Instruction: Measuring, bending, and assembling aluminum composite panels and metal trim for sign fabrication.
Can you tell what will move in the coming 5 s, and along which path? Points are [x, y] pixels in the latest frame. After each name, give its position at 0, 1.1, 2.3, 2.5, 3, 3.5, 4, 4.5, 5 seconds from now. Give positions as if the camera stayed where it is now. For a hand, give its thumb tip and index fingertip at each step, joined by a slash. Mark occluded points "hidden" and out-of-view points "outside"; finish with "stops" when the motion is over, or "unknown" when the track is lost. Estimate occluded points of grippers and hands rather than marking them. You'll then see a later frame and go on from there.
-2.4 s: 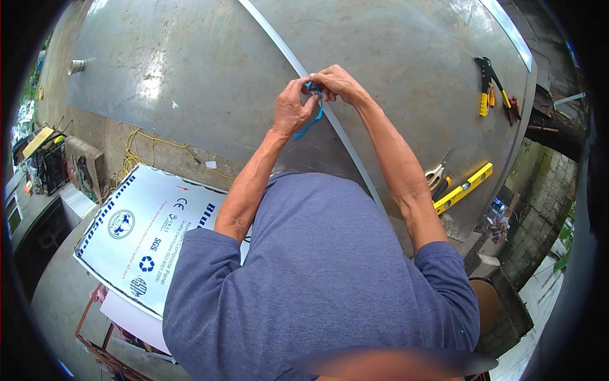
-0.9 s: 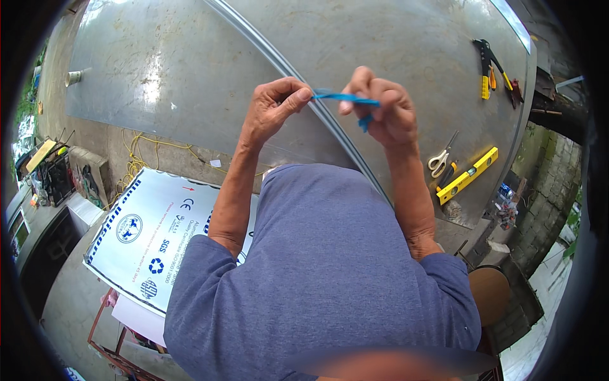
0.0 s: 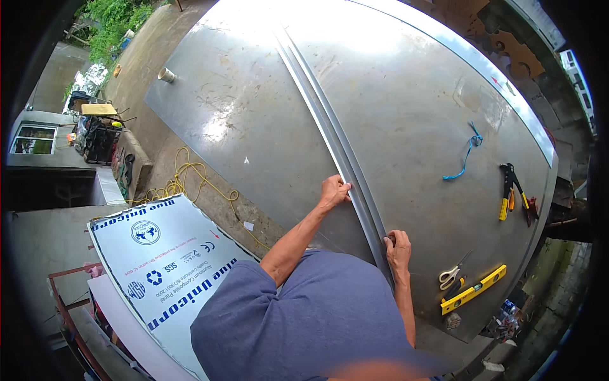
long aluminum trim strip: [349, 190] [343, 192] [343, 208] [341, 203] [341, 200] [345, 197] [355, 208] [356, 211] [362, 218]
long aluminum trim strip: [365, 187] [383, 174] [401, 198] [398, 197] [392, 186] [388, 186] [400, 210] stops
left hand: [350, 184]/[346, 188] [343, 186]/[342, 187] [335, 179]/[336, 177] [333, 177]/[334, 173] [339, 182]/[339, 181] [343, 185]/[344, 187] [349, 188]/[348, 188] [349, 191]/[351, 189] [352, 190]/[353, 190]
right hand: [387, 239]/[391, 235] [404, 223]/[401, 228] [411, 215]/[408, 208] [404, 208]/[402, 206] [406, 224]/[407, 224] [414, 245]/[414, 241] [375, 250]/[376, 249] [375, 251]/[373, 251] [378, 257]/[380, 256]

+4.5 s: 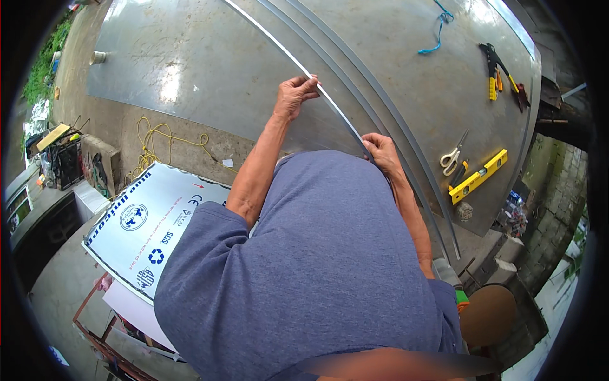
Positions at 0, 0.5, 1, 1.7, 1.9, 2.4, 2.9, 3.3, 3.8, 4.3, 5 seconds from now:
long aluminum trim strip: [328, 100] [337, 104] [339, 103] [323, 113] [319, 114] [317, 112] [317, 104] [319, 103] [324, 108] [310, 92] [313, 101]
long aluminum trim strip: [381, 92] [381, 92] [381, 92] [381, 92] [380, 94] [388, 100] [365, 76] [357, 78] [368, 84] [336, 96] [357, 96]
left hand: [314, 79]/[316, 78] [317, 76]/[319, 77] [318, 78]/[321, 75] [305, 84]/[305, 79] [302, 83]/[304, 83] [301, 83]/[303, 86] [308, 86]/[311, 90] [311, 86]/[313, 90] [315, 88]/[316, 92] [299, 71]/[310, 80] [303, 81]/[306, 83]
right hand: [363, 140]/[360, 141] [368, 144]/[370, 143] [369, 146]/[376, 151] [397, 125]/[401, 124] [397, 121]/[396, 121] [397, 118]/[395, 120] [399, 127]/[398, 132] [395, 126]/[396, 129] [392, 117]/[390, 116] [325, 101]/[333, 97] [346, 98]/[351, 94]

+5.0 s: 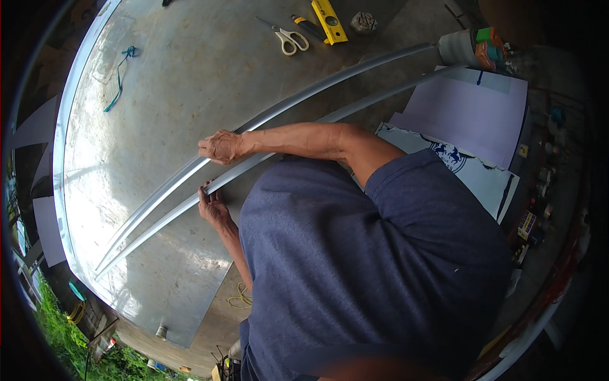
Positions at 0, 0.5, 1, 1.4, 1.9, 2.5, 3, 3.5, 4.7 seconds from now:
long aluminum trim strip: [219, 182] [219, 181] [221, 179] [222, 179] [219, 180] [207, 190] [209, 174] [227, 151] [232, 150]
long aluminum trim strip: [205, 158] [188, 147] [186, 145] [196, 136] [188, 138] stops
left hand: [198, 191]/[202, 187] [201, 187]/[205, 183] [201, 187]/[206, 180] [206, 187]/[205, 180] [202, 188]/[203, 182] [187, 204]/[185, 193] [194, 183]/[200, 179] [215, 161]/[225, 159] [240, 182]/[245, 179]
right hand: [213, 158]/[210, 153] [209, 133]/[200, 127] [206, 129]/[201, 127] [209, 125]/[211, 123] [229, 172]/[225, 167] [225, 181]/[231, 177] [237, 170]/[229, 166] [255, 144]/[250, 134] [268, 138]/[265, 126]

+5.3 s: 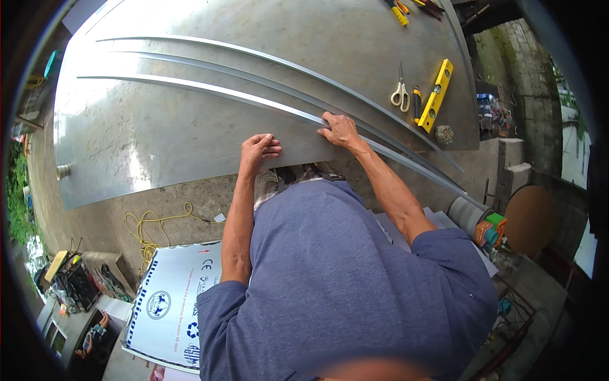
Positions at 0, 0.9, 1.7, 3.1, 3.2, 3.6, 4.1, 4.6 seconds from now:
long aluminum trim strip: [290, 110] [290, 120] [279, 125] [283, 101] [292, 108] [290, 127] [240, 171] [238, 192]
long aluminum trim strip: [306, 71] [306, 71] [317, 79] [288, 96] [297, 103] [292, 119] [246, 147] [240, 164]
left hand: [270, 135]/[273, 137] [260, 112]/[264, 122] [263, 117]/[263, 123] [271, 83]/[273, 86] [275, 86]/[274, 89] [282, 125]/[280, 120] [217, 182]/[209, 168] [200, 191]/[190, 174]
right hand: [320, 131]/[326, 121] [317, 138]/[322, 130] [367, 108]/[367, 107] [363, 129]/[365, 131] [366, 137]/[369, 137] [365, 154]/[364, 154] [325, 159]/[318, 162] [326, 163]/[312, 157]

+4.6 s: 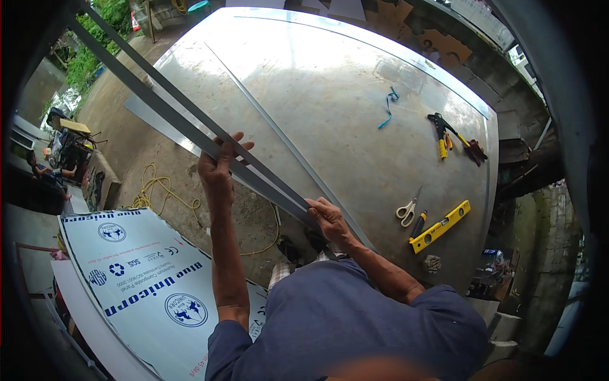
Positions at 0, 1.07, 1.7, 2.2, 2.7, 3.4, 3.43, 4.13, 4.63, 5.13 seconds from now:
long aluminum trim strip: [243, 172] [284, 161] [222, 160] [215, 173] [184, 170] [158, 192] [159, 187] [336, 199] [381, 230] [378, 206]
long aluminum trim strip: [297, 155] [297, 155] [329, 190] [349, 186] [334, 150] stops
long aluminum trim strip: [257, 165] [334, 169] [341, 143] stops
left hand: [227, 142]/[229, 135] [264, 109]/[266, 109] [144, 80]/[164, 69] [128, 94]/[157, 86] [115, 135]/[136, 126] [124, 161]/[132, 163] [127, 159]/[135, 161] [200, 54]/[219, 46] [326, 13]/[341, 9] [401, 14]/[416, 20]
right hand: [310, 210]/[303, 200] [363, 201]/[364, 194] [352, 216]/[358, 209] [366, 201]/[367, 206] [352, 217]/[351, 209] [330, 265]/[328, 269] [334, 266]/[331, 271] [398, 295]/[396, 288] [365, 342]/[377, 337] [341, 344]/[353, 342]

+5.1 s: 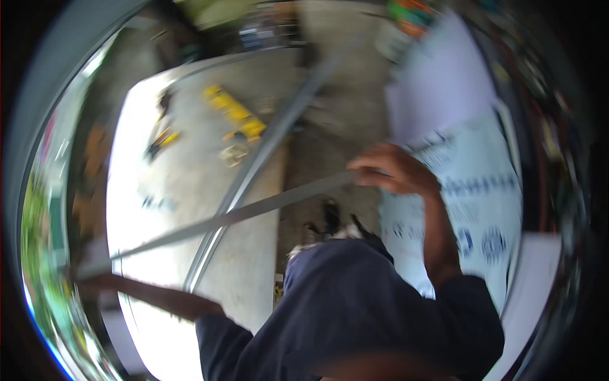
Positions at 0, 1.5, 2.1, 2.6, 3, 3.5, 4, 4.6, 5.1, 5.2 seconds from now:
long aluminum trim strip: [195, 230] [287, 227] [438, 294] [469, 330] [473, 359] outside [469, 377] [477, 348] [480, 341] [480, 340]
left hand: [73, 250]/[71, 234] [167, 122]/[187, 110] [424, 217]/[434, 206] [484, 334]/[480, 336] [486, 358]/[478, 360] [485, 357]/[479, 360] [493, 342]/[488, 341] [493, 337]/[488, 336] [493, 333]/[480, 333] [495, 329]/[481, 331]
right hand: [363, 179]/[357, 166] [423, 340]/[434, 324] [415, 379]/[434, 369] outside outside outside outside stops

